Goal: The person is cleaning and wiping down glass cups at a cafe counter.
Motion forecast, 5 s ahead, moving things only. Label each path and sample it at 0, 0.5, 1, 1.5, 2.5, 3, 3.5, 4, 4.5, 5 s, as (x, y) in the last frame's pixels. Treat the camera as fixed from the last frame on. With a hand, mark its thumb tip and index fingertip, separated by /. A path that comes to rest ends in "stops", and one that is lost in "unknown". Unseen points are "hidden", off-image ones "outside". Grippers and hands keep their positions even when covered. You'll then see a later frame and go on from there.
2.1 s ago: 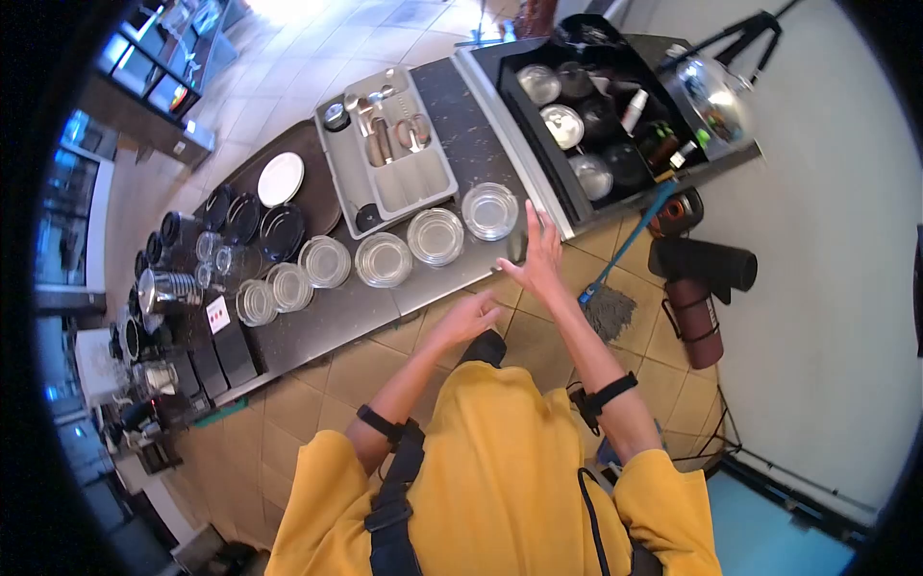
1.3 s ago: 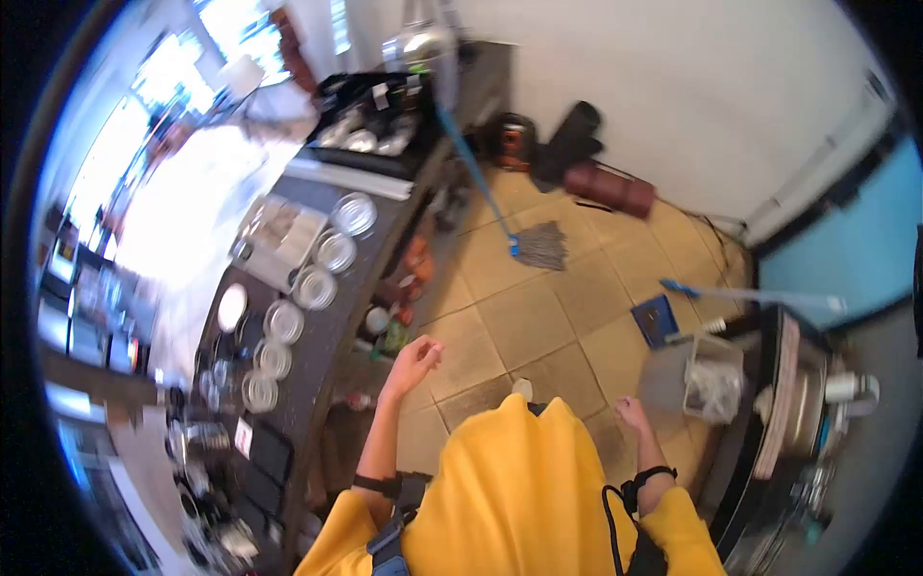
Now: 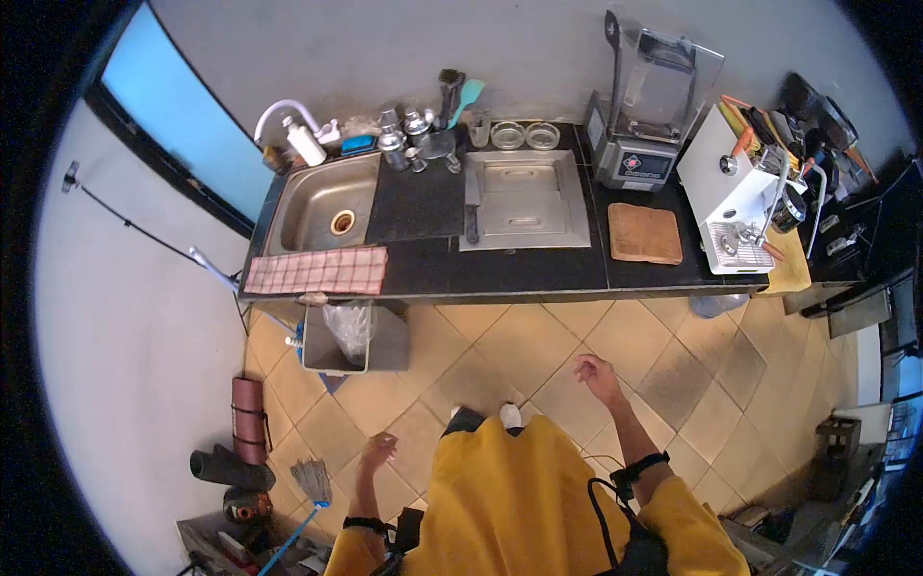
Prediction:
clear glass ashtray: (508, 135) (508, 135) (508, 135) (509, 134) (516, 141) (515, 153) (454, 227) (423, 413) outside outside
clear glass ashtray: (542, 135) (542, 135) (542, 135) (539, 134) (547, 128) (556, 133) (528, 192) (466, 308) (362, 479) outside
left hand: (394, 437)/(396, 439) (446, 239)/(449, 237) (521, 164)/(514, 135) (517, 151)/(518, 120) (524, 157)/(522, 131) (528, 174)/(522, 143) (482, 237)/(450, 206) (455, 401)/(400, 394) (416, 565)/outside outside
right hand: (578, 370)/(574, 363) (558, 204)/(553, 197) (543, 158)/(546, 136) (531, 148)/(546, 114) (533, 134)/(558, 108) (542, 135)/(559, 119) (514, 191)/(515, 170) (467, 312)/(445, 281) (366, 496)/(335, 468) outside/(310, 573)

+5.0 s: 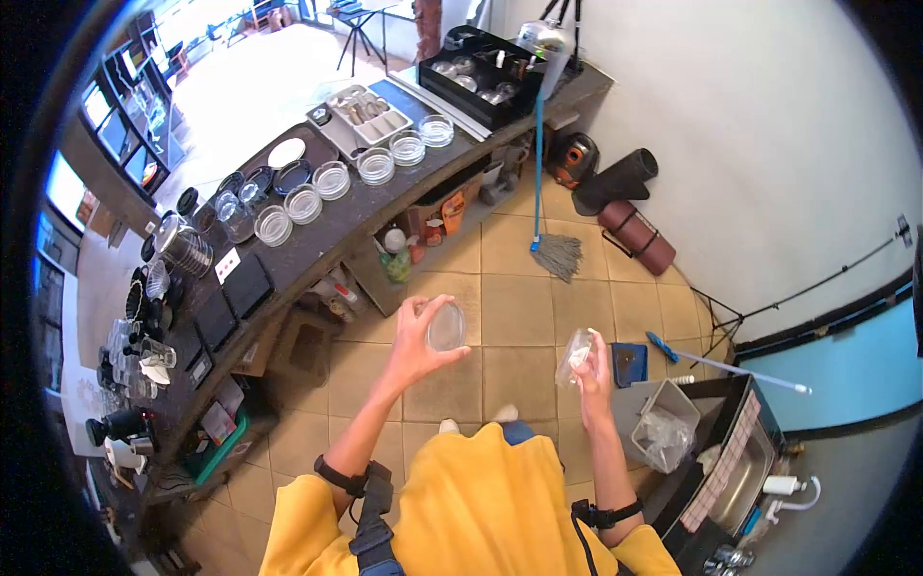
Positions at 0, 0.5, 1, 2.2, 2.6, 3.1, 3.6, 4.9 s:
clear glass ashtray: (446, 327) (460, 160) (446, 85) (424, 111) (423, 117) (418, 102) hidden hidden
clear glass ashtray: (574, 357) (554, 208) (524, 126) (468, 81) (457, 72) (428, 74) (415, 109) (417, 116)
left hand: (464, 353)/(450, 300) (479, 183)/(459, 144) (460, 97)/(442, 75) (432, 120)/(425, 104) (433, 125)/(424, 107) (420, 107)/(407, 92) (416, 116)/(409, 109) (413, 132)/(405, 124)
right hand: (577, 364)/(595, 332) (557, 206)/(561, 191) (524, 126)/(525, 116) (470, 80)/(465, 75) (457, 71)/(455, 64) (422, 77)/(430, 60) (415, 116)/(408, 94) (416, 123)/(407, 101)

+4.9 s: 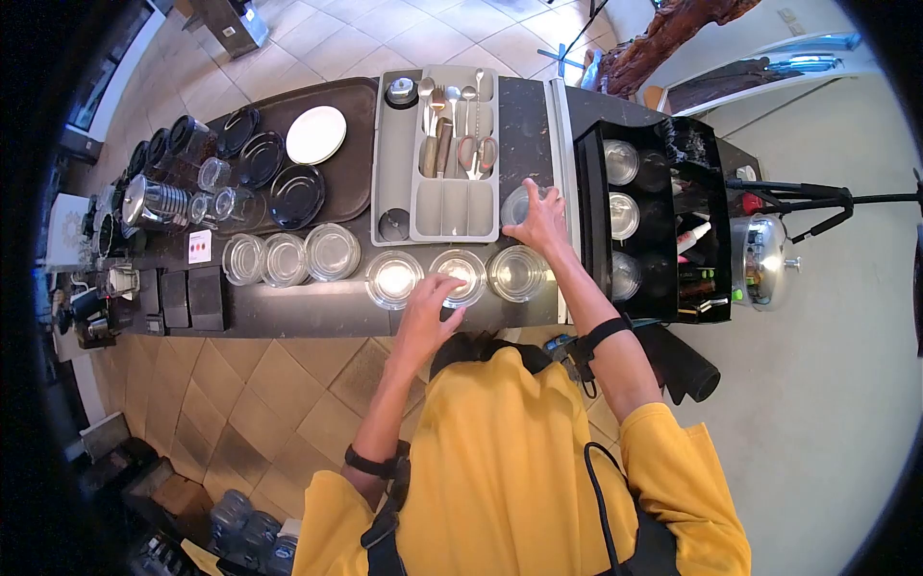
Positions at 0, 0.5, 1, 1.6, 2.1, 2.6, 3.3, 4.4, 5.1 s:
left hand: (462, 308)/(461, 284) (474, 313)/(475, 286) (470, 315)/(472, 290) (509, 305)/(527, 250) (514, 302)/(534, 257) (525, 303)/(535, 260) (482, 335)/(482, 310) (457, 320)/(440, 288) (455, 313)/(433, 284)
right hand: (508, 232)/(529, 180) (507, 233)/(529, 182) (506, 236)/(531, 181) (536, 276)/(557, 257) (536, 275)/(546, 267) (545, 276)/(556, 267) (510, 286)/(519, 253) (464, 310)/(449, 255) (471, 310)/(464, 255)

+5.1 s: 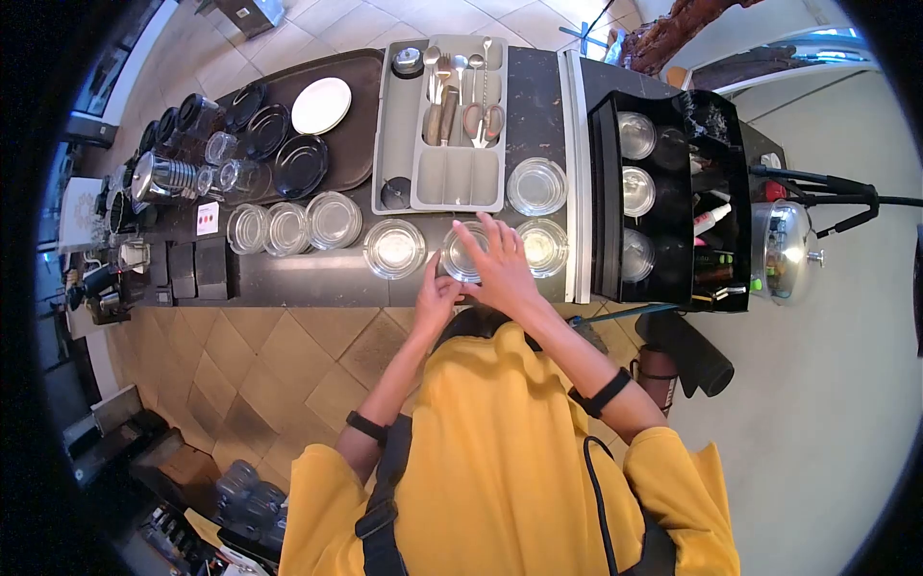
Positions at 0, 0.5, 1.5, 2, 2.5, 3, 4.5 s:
clear glass ashtray stack: (394, 249) (394, 249) (395, 250) (401, 251) (413, 249) stops
clear glass ashtray stack: (333, 220) (333, 220) (333, 220) (333, 220) (333, 220) (331, 221) (319, 249)
left hand: (456, 286)/(435, 255) (447, 308)/(427, 281) (389, 278)/(369, 232) (394, 282)/(373, 233) (357, 285)/(335, 257) (334, 278)/(318, 240) (300, 287)/(305, 268)
right hand: (470, 282)/(462, 224) (528, 282)/(527, 256) (383, 279)/(372, 222) (390, 282)/(378, 223) (320, 261)/(306, 207) (319, 250)/(303, 194) (282, 267)/(280, 194)

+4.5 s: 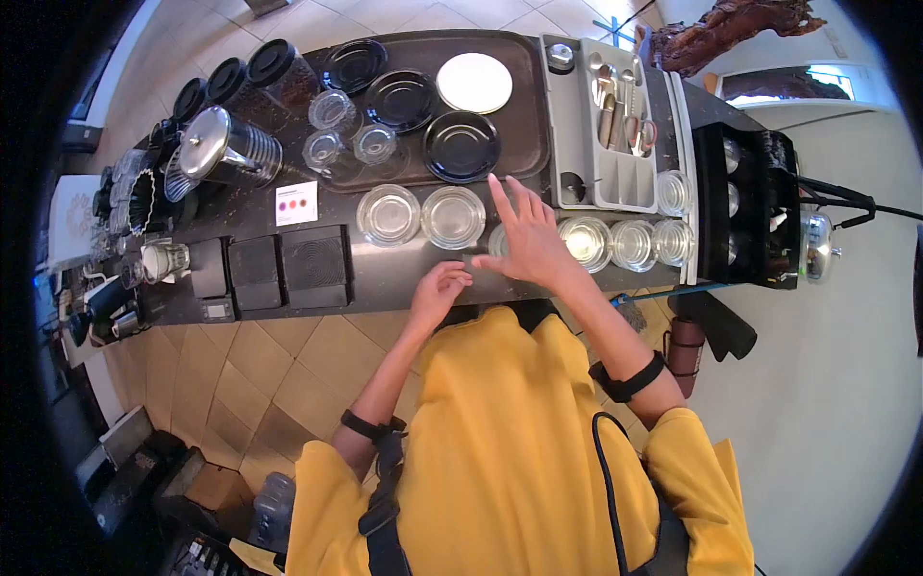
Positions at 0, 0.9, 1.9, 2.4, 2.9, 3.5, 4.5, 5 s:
clear glass ashtray stack: (453, 217) (445, 220) (453, 253) (460, 248) stops
clear glass ashtray stack: (388, 215) (388, 215) (388, 215) (384, 218) (388, 225) (392, 266) stops
left hand: (464, 283)/(461, 262) (455, 262)/(424, 232) (453, 292)/(428, 259) (395, 269)/(367, 245) (398, 267)/(367, 242) (409, 294)/(363, 264) (400, 323)/(368, 308) (441, 447)/(430, 445)
right hand: (479, 262)/(493, 179) (443, 254)/(430, 205) (444, 282)/(428, 232) (391, 261)/(369, 195) (383, 265)/(361, 204) (399, 296)/(366, 233) (403, 303)/(385, 283) (441, 365)/(433, 358)

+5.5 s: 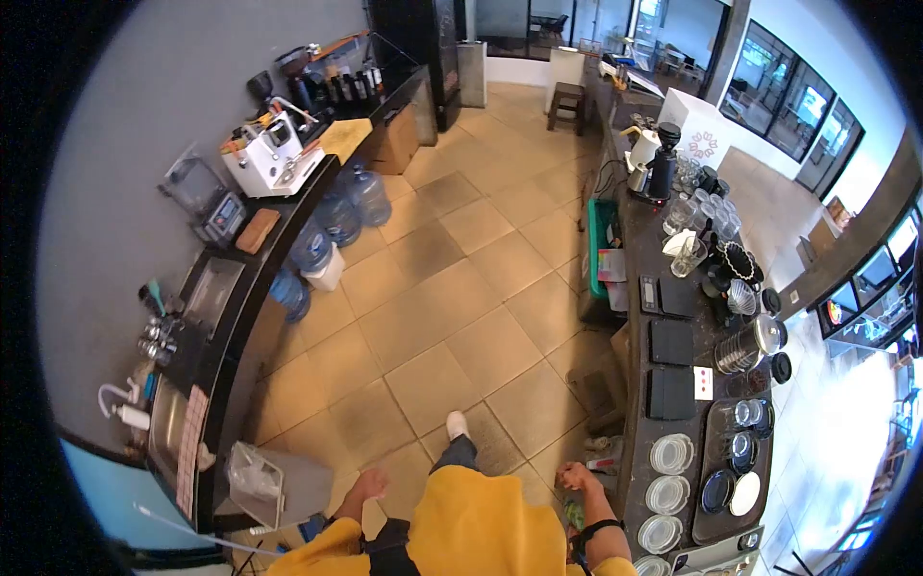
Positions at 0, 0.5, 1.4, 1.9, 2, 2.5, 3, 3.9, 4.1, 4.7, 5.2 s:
clear glass cup with lettering: hidden hidden hidden hidden hidden (366, 91) (366, 91) (364, 94) (365, 97) (362, 91) (353, 62)
left hand: (386, 476)/(388, 479) (372, 376)/(376, 374) (379, 278)/(382, 280) (385, 222)/(386, 228) (383, 195)/(385, 200) (385, 131)/(386, 133) (368, 107)/(369, 107) (365, 102)/(362, 105) (366, 103)/(363, 107) (360, 103)/(358, 103) (349, 65)/(341, 71)
right hand: (560, 475)/(559, 473) (559, 375)/(559, 376) (536, 243)/(536, 247) (499, 183)/(502, 187) (499, 179)/(500, 182) (468, 130)/(467, 132) (406, 81)/(405, 82) (367, 91)/(360, 97) (368, 94)/(362, 100) (365, 86)/(360, 92) (356, 59)/(342, 64)

